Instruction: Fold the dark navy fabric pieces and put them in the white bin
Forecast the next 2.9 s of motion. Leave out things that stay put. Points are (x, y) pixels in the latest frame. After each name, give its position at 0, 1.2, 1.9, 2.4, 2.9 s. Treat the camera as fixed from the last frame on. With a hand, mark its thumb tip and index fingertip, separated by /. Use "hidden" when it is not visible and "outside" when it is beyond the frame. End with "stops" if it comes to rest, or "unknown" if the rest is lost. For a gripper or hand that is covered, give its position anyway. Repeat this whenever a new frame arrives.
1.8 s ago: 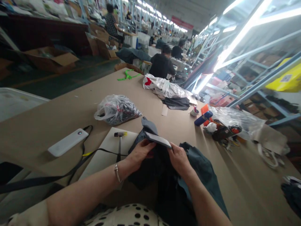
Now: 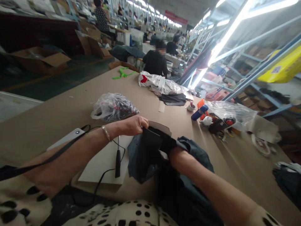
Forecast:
dark navy fabric piece: (154, 148) (184, 167) (191, 171) stops
dark navy fabric piece: (136, 163) (136, 163) (136, 163) (146, 150) (167, 138)
right hand: (158, 163)/(160, 163) (205, 147)/(203, 142) (179, 170)/(177, 170) (157, 145)/(156, 142) (184, 145)/(175, 143)

